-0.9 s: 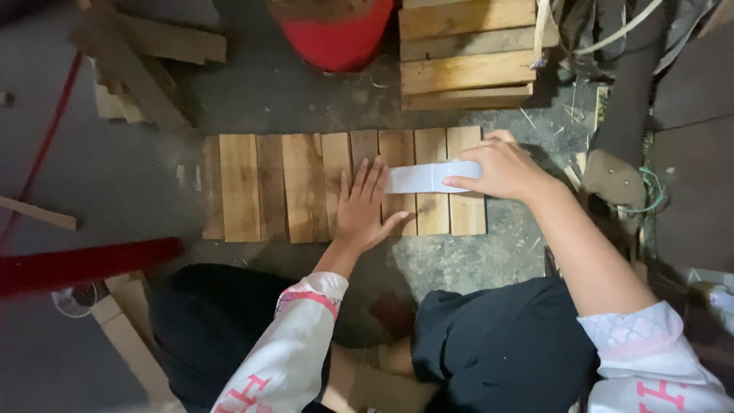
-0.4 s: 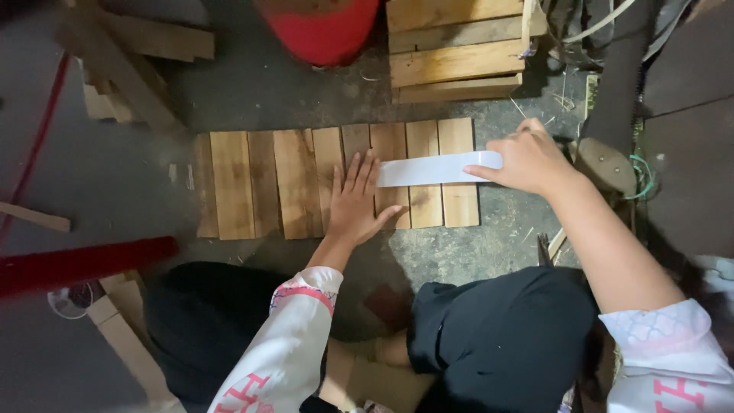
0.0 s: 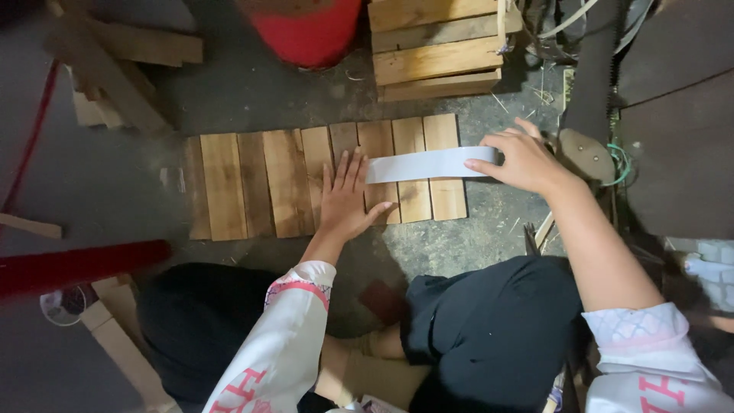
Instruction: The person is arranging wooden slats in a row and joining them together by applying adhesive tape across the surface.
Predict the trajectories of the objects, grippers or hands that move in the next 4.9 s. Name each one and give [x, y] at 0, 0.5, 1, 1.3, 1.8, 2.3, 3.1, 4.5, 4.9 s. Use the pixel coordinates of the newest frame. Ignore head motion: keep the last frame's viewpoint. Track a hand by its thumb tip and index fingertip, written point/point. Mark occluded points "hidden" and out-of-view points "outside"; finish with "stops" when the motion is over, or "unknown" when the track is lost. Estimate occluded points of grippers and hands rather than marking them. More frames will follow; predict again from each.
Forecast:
white tape roll: [482, 162] [442, 176] [381, 166] [360, 142] [330, 125] [315, 125] [276, 152] [285, 180] [289, 173]
black-handled scissors: [531, 243] [531, 243] [531, 243] [531, 243] [531, 243] [581, 358] [352, 237] [349, 229] [430, 199]
left hand: [391, 202]/[368, 155] [407, 219]/[387, 172] [375, 197]/[372, 172] [352, 171]/[344, 150] [314, 158]/[303, 130] [279, 167]/[278, 133] [245, 183]/[238, 157] [278, 206]/[269, 183] [272, 190]/[261, 172]
right hand: [470, 164]/[483, 156] [435, 191]/[446, 178] [547, 252]/[551, 252] [558, 310]/[556, 308] [574, 330]/[583, 314] [561, 342]/[562, 349] [372, 243]/[324, 260] [364, 225]/[344, 250] [422, 218]/[440, 220]

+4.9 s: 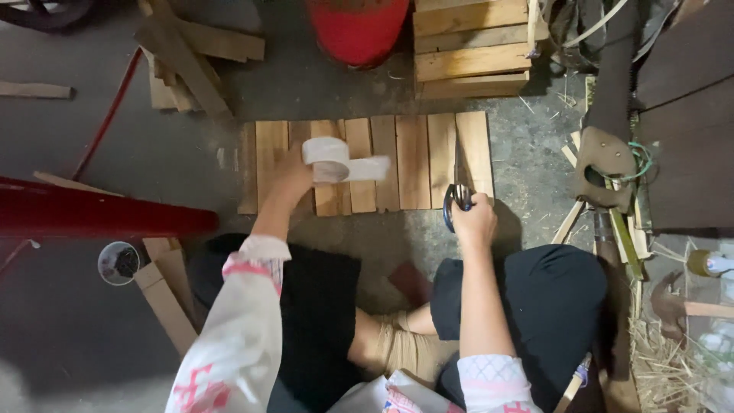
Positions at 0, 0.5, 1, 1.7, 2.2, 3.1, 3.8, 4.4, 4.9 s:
white tape roll: [326, 159] [386, 250] [532, 392] hidden hidden hidden outside stops
bamboo strip hoop: [573, 384] [573, 384] [573, 384] outside outside outside outside outside [592, 322]
left hand: [318, 163]/[307, 149] [360, 233]/[384, 200] [456, 309]/[486, 304] [416, 329]/[423, 289] [333, 304]/[324, 269] [245, 156]/[232, 141] [354, 231]/[351, 217] [347, 249]/[350, 231] [435, 289]/[445, 242]
right hand: [451, 200]/[467, 204] [404, 251]/[407, 211] [486, 349]/[490, 332] outside/[722, 394] unknown

